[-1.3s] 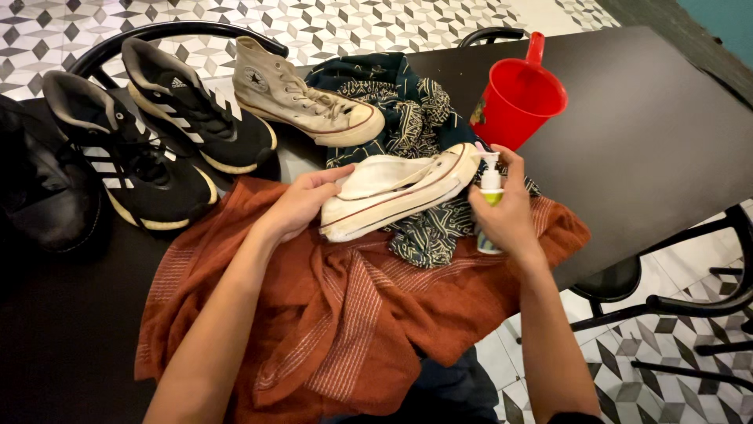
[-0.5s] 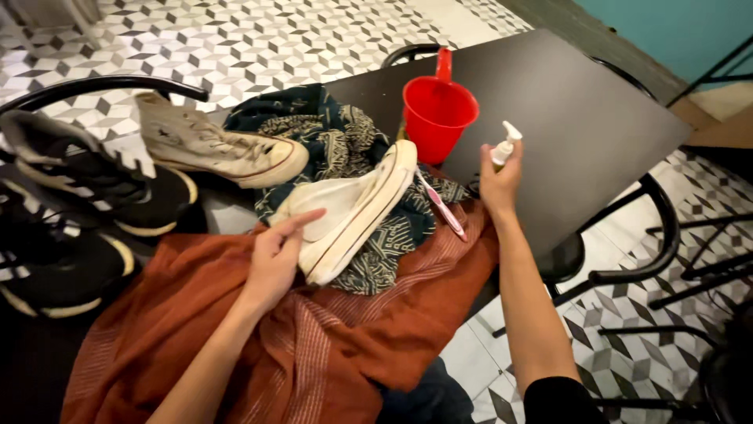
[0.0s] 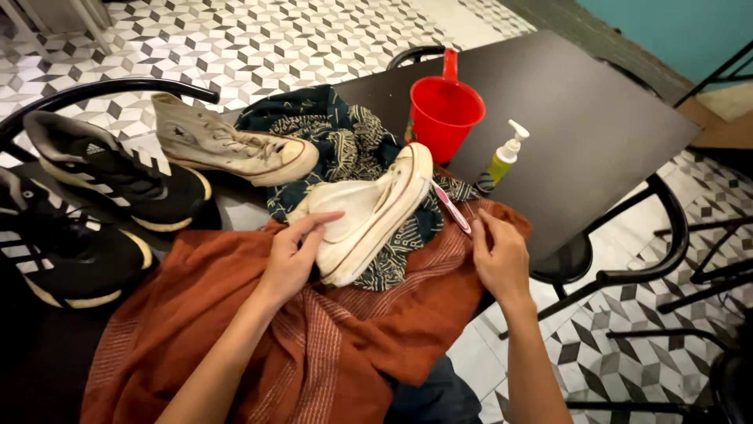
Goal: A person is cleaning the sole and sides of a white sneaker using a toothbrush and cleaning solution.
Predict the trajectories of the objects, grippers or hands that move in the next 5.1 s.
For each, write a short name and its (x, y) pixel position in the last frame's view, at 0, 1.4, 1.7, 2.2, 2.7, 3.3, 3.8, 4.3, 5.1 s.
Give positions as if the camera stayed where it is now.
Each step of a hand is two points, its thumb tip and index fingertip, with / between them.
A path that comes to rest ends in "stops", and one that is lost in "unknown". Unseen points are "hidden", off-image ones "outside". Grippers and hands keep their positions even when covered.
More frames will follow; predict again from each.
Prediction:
pink and white toothbrush: (451, 206) (454, 184) (464, 184) (416, 246) (423, 214) (387, 252) (412, 223) (432, 196) (412, 223)
right hand: (475, 223)/(477, 212) (471, 214)/(461, 186) (480, 214)/(469, 186) (432, 275)/(419, 254) (440, 248)/(432, 221) (408, 284)/(396, 255) (434, 260)/(422, 231) (450, 230)/(439, 206) (432, 254)/(417, 233)

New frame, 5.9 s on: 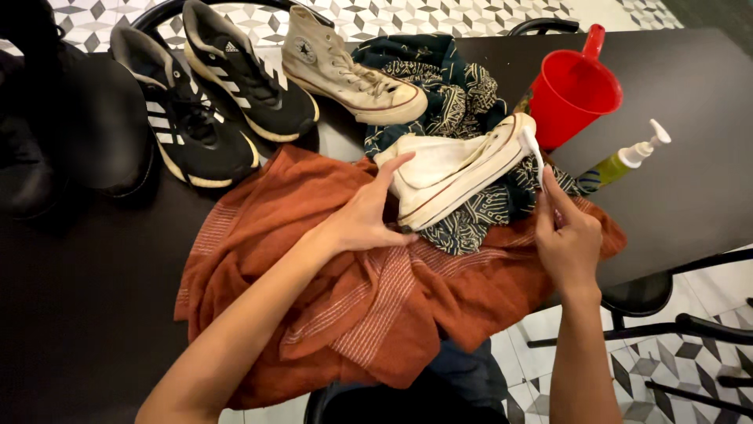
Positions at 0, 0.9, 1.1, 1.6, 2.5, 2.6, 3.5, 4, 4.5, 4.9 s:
white high-top sneaker: (453, 171) (411, 112) (405, 144) (405, 216) stops
pink and white toothbrush: (540, 165) (532, 196) (513, 202) (432, 231) (478, 188) (486, 178) (433, 213) (452, 198) (421, 230) (463, 188)
left hand: (413, 245)/(412, 156) (346, 42)/(347, 33) (381, 51)/(409, 76) (436, 148)/(446, 166) (447, 153)/(436, 187) (450, 152)/(440, 188) (434, 146)/(440, 177) (437, 147)/(434, 174) stops
right hand: (544, 199)/(546, 171) (537, 225)/(536, 203) (524, 236)/(517, 196) (453, 263)/(437, 232) (484, 218)/(476, 192) (494, 214)/(490, 188) (445, 248)/(438, 221) (462, 233)/(453, 207) (436, 260)/(423, 241) (474, 221)/(466, 194)

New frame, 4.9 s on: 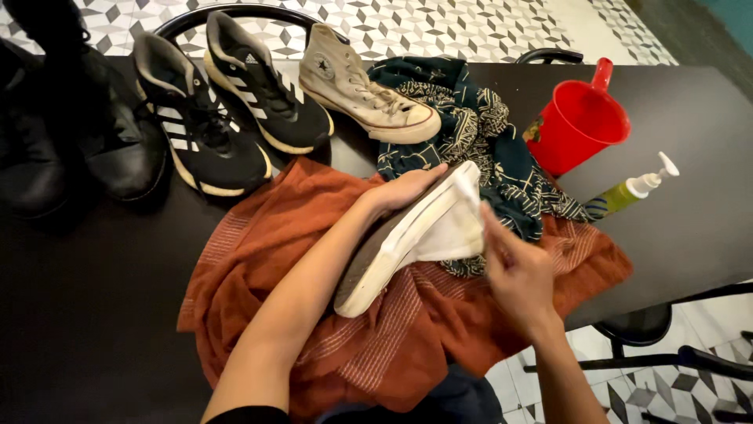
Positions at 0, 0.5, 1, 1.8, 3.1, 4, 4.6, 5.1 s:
white high-top sneaker: (414, 236) (411, 233) (411, 232) (412, 231) (408, 212) (418, 207) (415, 211) (421, 205)
pink and white toothbrush: (479, 207) (522, 201) (565, 199) (566, 197) (506, 141) (405, 287) (449, 260) (427, 247)
dark green patterned cloth: (471, 141) (471, 141) (488, 159) (475, 151) (472, 162) (488, 152) stops
left hand: (454, 166)/(446, 191) (455, 163)/(445, 185) (454, 163)/(444, 182) (458, 161)/(448, 182) (419, 142)/(421, 158) (425, 139)/(430, 170) (419, 160)/(430, 183) (393, 185)/(401, 189)
right hand: (488, 241)/(482, 213) (503, 217)/(517, 207) (532, 219)/(546, 206) (518, 218)/(542, 219) (511, 161)/(490, 171) (423, 296)/(424, 282) (460, 281)/(450, 272) (442, 265)/(434, 255)

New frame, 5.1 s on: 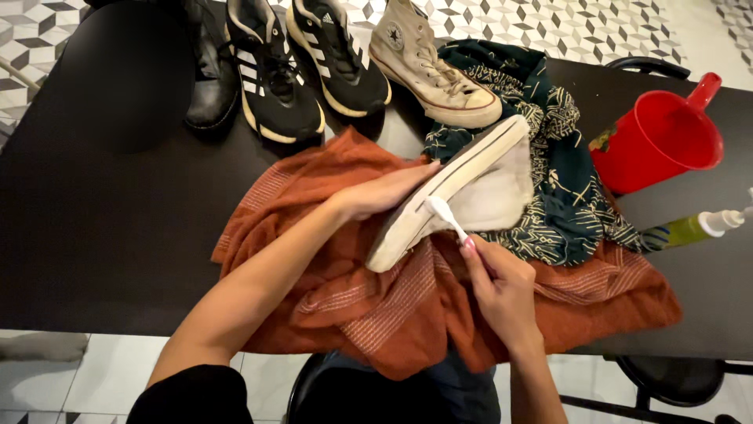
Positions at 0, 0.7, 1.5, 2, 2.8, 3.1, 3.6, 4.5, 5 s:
white high-top sneaker: (461, 188) (470, 155) (471, 168) (472, 178) (470, 187) stops
pink and white toothbrush: (456, 228) (441, 240) (439, 255) (435, 256) (491, 212) (522, 190) (505, 201) (513, 207) (539, 180)
left hand: (437, 162)/(445, 170) (455, 134)/(463, 164) (463, 140)/(466, 174) (459, 154)/(454, 188) (472, 159)/(463, 189) (464, 160)/(456, 189) (473, 160)/(457, 189) (467, 157)/(462, 183) (466, 160)/(465, 184)
right hand: (468, 249)/(461, 238) (456, 256)/(451, 247) (451, 267)/(450, 256) (446, 268)/(447, 259) (499, 235)/(503, 243) (518, 215)/(523, 223) (511, 224)/(507, 228) (512, 226)/(517, 237) (540, 206)/(541, 213)

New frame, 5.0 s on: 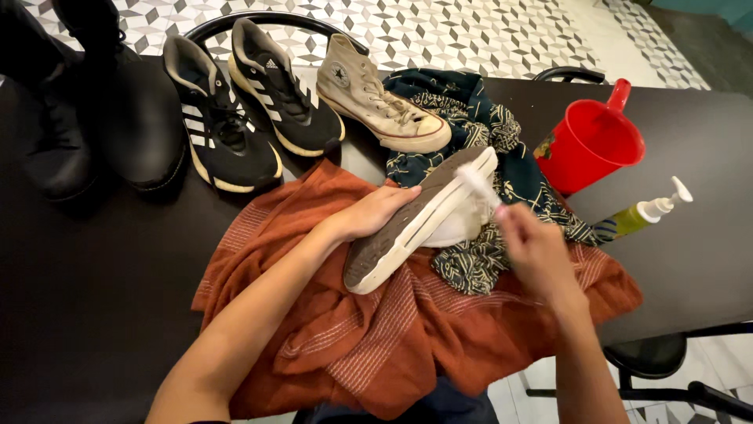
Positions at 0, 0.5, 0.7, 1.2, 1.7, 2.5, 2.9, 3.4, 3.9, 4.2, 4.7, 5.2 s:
pink and white toothbrush: (492, 198) (427, 298) (423, 300) (430, 256) (388, 272) (384, 257) (432, 206) (467, 192) (495, 186) (510, 182) (502, 190) (485, 199)
left hand: (422, 188)/(426, 209) (420, 188)/(422, 209) (413, 183)/(427, 207) (411, 180)/(419, 212) (408, 180)/(418, 213) (408, 184)/(411, 204) (411, 189)/(415, 209) (414, 187)/(413, 210) (423, 190)/(416, 215) (424, 193)/(417, 216) (425, 193)/(418, 219) (433, 193)/(422, 220)
right hand: (497, 223)/(499, 228) (443, 317)/(439, 288) (442, 323)/(426, 298) (446, 285)/(436, 258) (418, 284)/(385, 270) (409, 276)/(385, 256) (448, 242)/(437, 212) (482, 230)/(471, 192) (500, 223)/(491, 187) (516, 213)/(510, 181) (507, 226)/(505, 190) (498, 234)/(489, 204)

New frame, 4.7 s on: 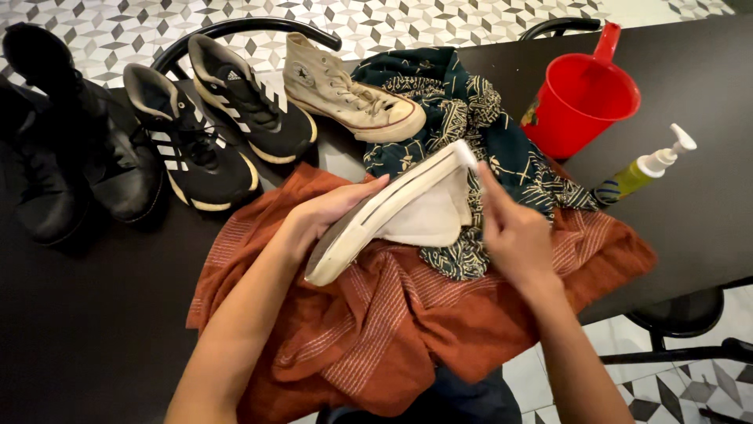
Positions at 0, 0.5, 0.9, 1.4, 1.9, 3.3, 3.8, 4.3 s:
white high-top sneaker: (397, 211) (395, 213) (397, 207) (388, 173) (400, 146) (484, 171) (437, 196) (428, 191)
pink and white toothbrush: (475, 167) (458, 179) (510, 170) (512, 181) (543, 224) hidden (568, 217) (421, 238)
left hand: (396, 182)/(396, 209) (403, 181)/(398, 209) (391, 182)/(389, 208) (363, 151)/(390, 173) (407, 179)/(393, 148) (425, 259)/(404, 133) (389, 243)/(390, 190) (383, 223)/(373, 189)
right hand: (486, 204)/(477, 167) (478, 214)/(462, 184) (504, 189)/(508, 177) (501, 199)/(509, 218) (520, 243)/(522, 213) (580, 184)/(553, 221) (577, 218)/(548, 208) (434, 283)/(429, 244)

